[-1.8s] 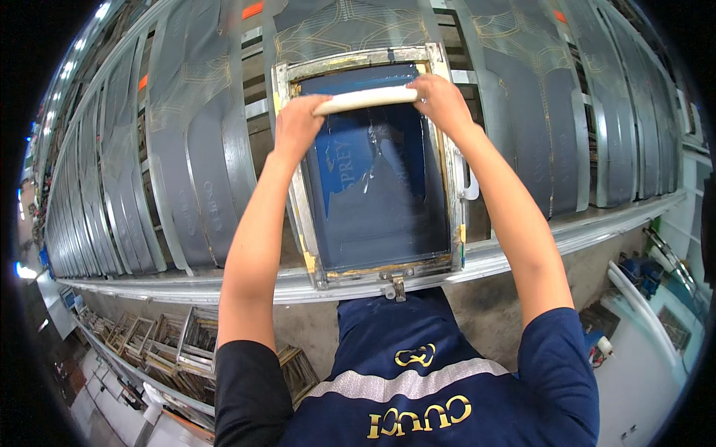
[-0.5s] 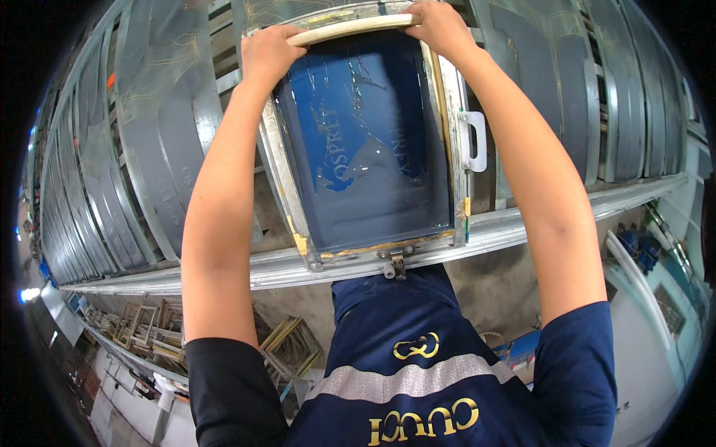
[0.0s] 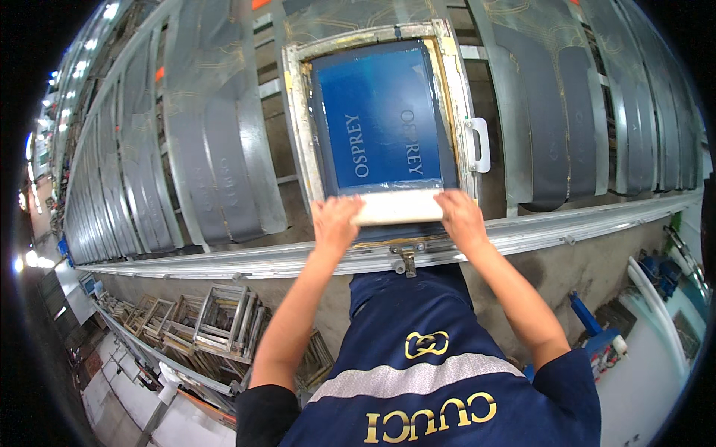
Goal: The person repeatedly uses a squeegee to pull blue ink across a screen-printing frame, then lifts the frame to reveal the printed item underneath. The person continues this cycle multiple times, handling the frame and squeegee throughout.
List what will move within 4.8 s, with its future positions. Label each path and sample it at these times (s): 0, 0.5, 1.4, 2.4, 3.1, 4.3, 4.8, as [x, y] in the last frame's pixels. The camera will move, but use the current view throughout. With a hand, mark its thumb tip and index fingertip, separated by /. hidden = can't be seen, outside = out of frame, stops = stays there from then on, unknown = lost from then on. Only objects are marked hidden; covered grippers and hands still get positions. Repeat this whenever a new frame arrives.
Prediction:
white squeegee: [397, 207] [407, 217] [250, 244] [210, 131] [238, 240] [239, 246] [213, 110]
screen-printing frame with blue mesh: [380, 136] [384, 156] [201, 201] [203, 190] stops
left hand: [347, 218]/[362, 202] [364, 230]/[373, 214] [229, 259]/[229, 245] [194, 148]/[197, 135] [217, 246]/[220, 236] [217, 249]/[219, 241] [193, 127]/[194, 118]
right hand: [447, 213]/[438, 197] [478, 104]/[477, 98] [284, 148]/[287, 143] [229, 130]/[224, 108] [267, 246]/[253, 231] [270, 250]/[256, 235] [237, 104]/[236, 94]

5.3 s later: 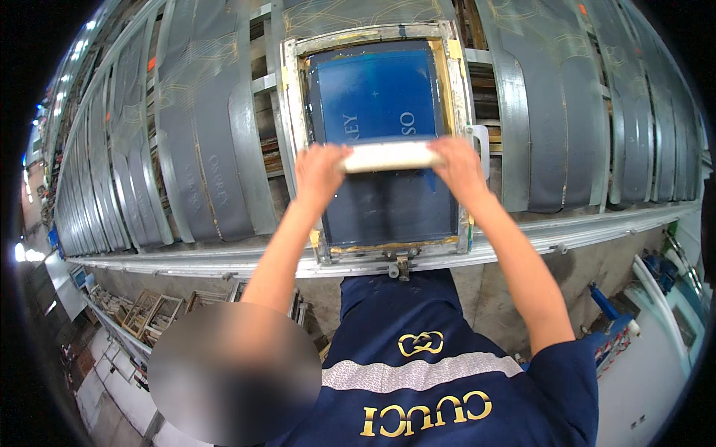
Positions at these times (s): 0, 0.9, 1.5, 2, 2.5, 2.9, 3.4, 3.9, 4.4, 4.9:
white squeegee: [388, 156] [370, 231] [262, 244] [258, 247] [248, 206] [221, 106] [246, 219] [224, 129] [238, 153] [242, 219]
screen-printing frame with blue mesh: [380, 143] [338, 156] [235, 172] [239, 175] [236, 172] [224, 178] stops
left hand: [335, 164]/[349, 151] [331, 246]/[335, 233] [231, 261]/[231, 246] [224, 265]/[229, 248] [215, 218]/[219, 206] [195, 127]/[199, 111] [219, 226]/[224, 215] [198, 146]/[201, 133] [209, 168]/[211, 155] [217, 229]/[218, 220]
right hand: [436, 166]/[431, 146] [449, 102]/[450, 98] [296, 152]/[298, 148] [297, 139]/[300, 136] [302, 147]/[307, 138] [248, 102]/[244, 82] [281, 225]/[267, 208] [256, 122]/[248, 110] [271, 149]/[264, 135] [281, 223]/[266, 206]

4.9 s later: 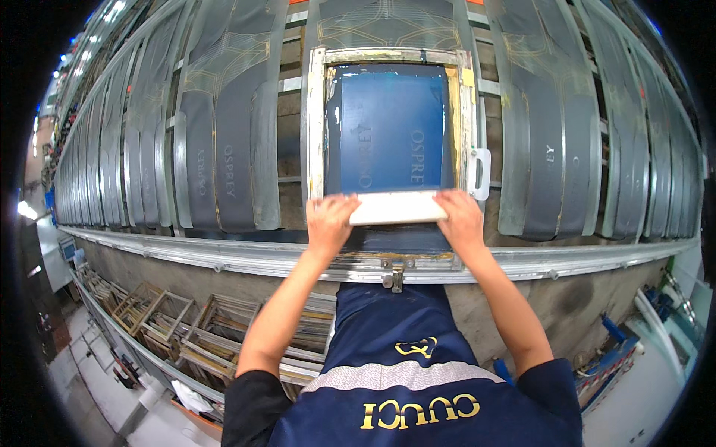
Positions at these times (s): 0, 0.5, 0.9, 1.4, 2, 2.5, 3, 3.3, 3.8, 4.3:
white squeegee: [395, 207] [405, 70] [403, 176] [402, 233] [308, 228] [241, 233] [240, 237] [236, 161] [232, 113] [229, 227]
screen-printing frame with blue mesh: [393, 152] [393, 152] [393, 152] [390, 163] [286, 158] [224, 168] [224, 172] [229, 164] stops
left hand: [345, 213]/[359, 202] [358, 76]/[365, 65] [353, 177]/[365, 170] [356, 237]/[365, 225] [275, 239]/[277, 224] [217, 243]/[219, 227] [216, 244]/[219, 230] [210, 176]/[213, 158] [207, 123]/[214, 113] [207, 231]/[212, 220]
right hand: [442, 218]/[437, 198] [446, 82]/[443, 70] [451, 183]/[443, 169] [482, 151]/[490, 140] [385, 125]/[387, 121] [293, 143]/[297, 138] [292, 138]/[297, 132] [290, 151]/[299, 144] [261, 112]/[258, 103] [258, 236]/[249, 221]

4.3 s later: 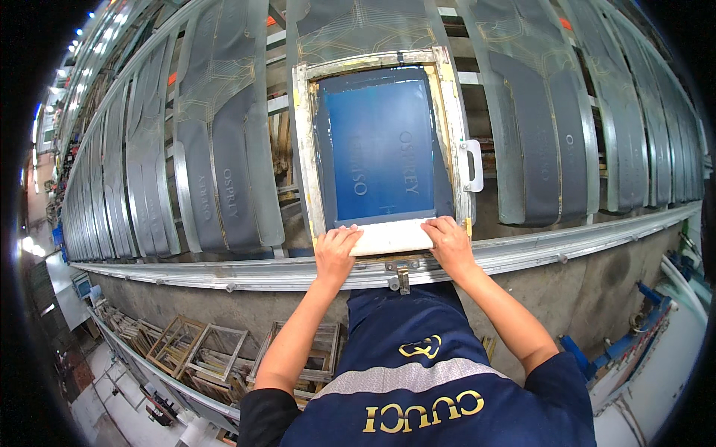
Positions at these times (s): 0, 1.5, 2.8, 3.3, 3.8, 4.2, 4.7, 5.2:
white squeegee: [390, 237] [387, 148] [393, 239] [360, 240] [248, 250] [240, 259] [240, 212] [220, 124]
screen-printing frame with blue mesh: [380, 154] [380, 154] [380, 154] [341, 157] [232, 184] [229, 191] [232, 186] [216, 191]
left hand: [345, 246]/[360, 231] [340, 168]/[350, 149] [351, 250]/[359, 238] [325, 257]/[327, 241] [225, 261]/[227, 247] [219, 270]/[221, 258] [215, 227]/[218, 211] [201, 138]/[203, 130]
right hand: [434, 242]/[425, 225] [434, 153]/[426, 135] [452, 197]/[457, 174] [433, 120]/[435, 117] [288, 159]/[291, 154] [286, 155]/[291, 148] [286, 161]/[290, 155] [245, 126]/[245, 114]

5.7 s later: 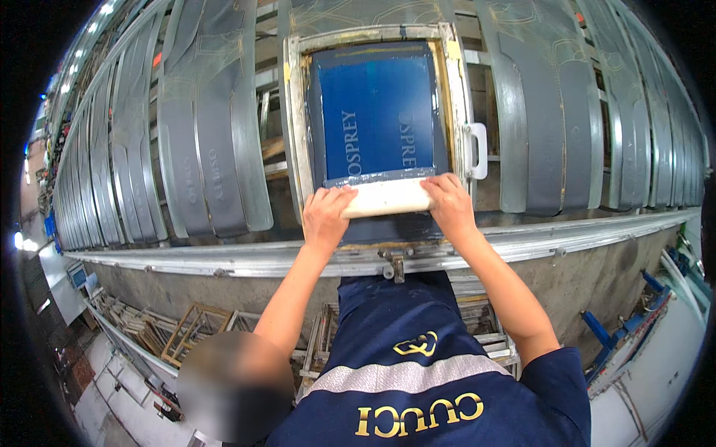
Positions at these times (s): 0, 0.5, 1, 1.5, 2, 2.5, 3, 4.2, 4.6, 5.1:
white squeegee: [386, 198] [377, 78] [384, 137] [383, 175] [379, 50] [387, 202] [397, 224] [233, 250] [221, 181] [210, 116]
screen-printing frame with blue mesh: [379, 139] [379, 139] [379, 139] [379, 139] [379, 139] [379, 139] [381, 145] [207, 175] [215, 170] [197, 176]
left hand: [342, 205]/[353, 193] [335, 88]/[345, 76] [340, 140]/[351, 130] [335, 185]/[349, 174] [338, 60]/[344, 48] [342, 210]/[354, 198] [354, 236]/[364, 220] [208, 258]/[211, 247] [195, 194]/[199, 182] [187, 127]/[192, 119]
right hand: [437, 199]/[426, 184] [424, 79]/[418, 68] [433, 139]/[425, 124] [436, 175]/[424, 163] [419, 55]/[417, 46] [438, 202]/[427, 192] [478, 111]/[477, 106] [272, 132]/[277, 127] [274, 145]/[281, 139] [237, 114]/[231, 100]

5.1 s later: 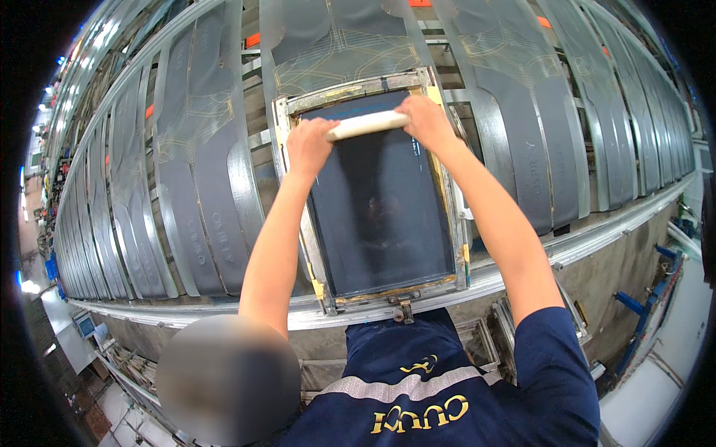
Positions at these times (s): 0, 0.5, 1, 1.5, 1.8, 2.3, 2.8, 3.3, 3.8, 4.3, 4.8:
white squeegee: [367, 124] [393, 265] [365, 103] [389, 244] [387, 233] [365, 98] [394, 254] [402, 263] [292, 283] [247, 294] [246, 300]
screen-printing frame with blue mesh: [376, 190] [376, 190] [376, 190] [376, 190] [376, 190] [376, 190] [376, 190] [376, 194] [252, 224] [217, 233] [210, 237]
left hand: [327, 133]/[337, 124] [351, 275]/[364, 260] [328, 122]/[330, 111] [346, 251]/[356, 244] [339, 246]/[353, 235] [324, 115]/[324, 103] [347, 263]/[360, 252] [356, 281]/[367, 264] [267, 301]/[264, 286] [220, 307]/[221, 294] [219, 306]/[222, 296]
right hand: [406, 127]/[398, 110] [434, 265]/[423, 250] [404, 105]/[401, 93] [436, 246]/[425, 230] [434, 232]/[422, 217] [403, 98]/[398, 87] [439, 257]/[429, 241] [457, 153]/[457, 144] [334, 181]/[334, 175] [273, 208]/[275, 204] [274, 198]/[278, 192]

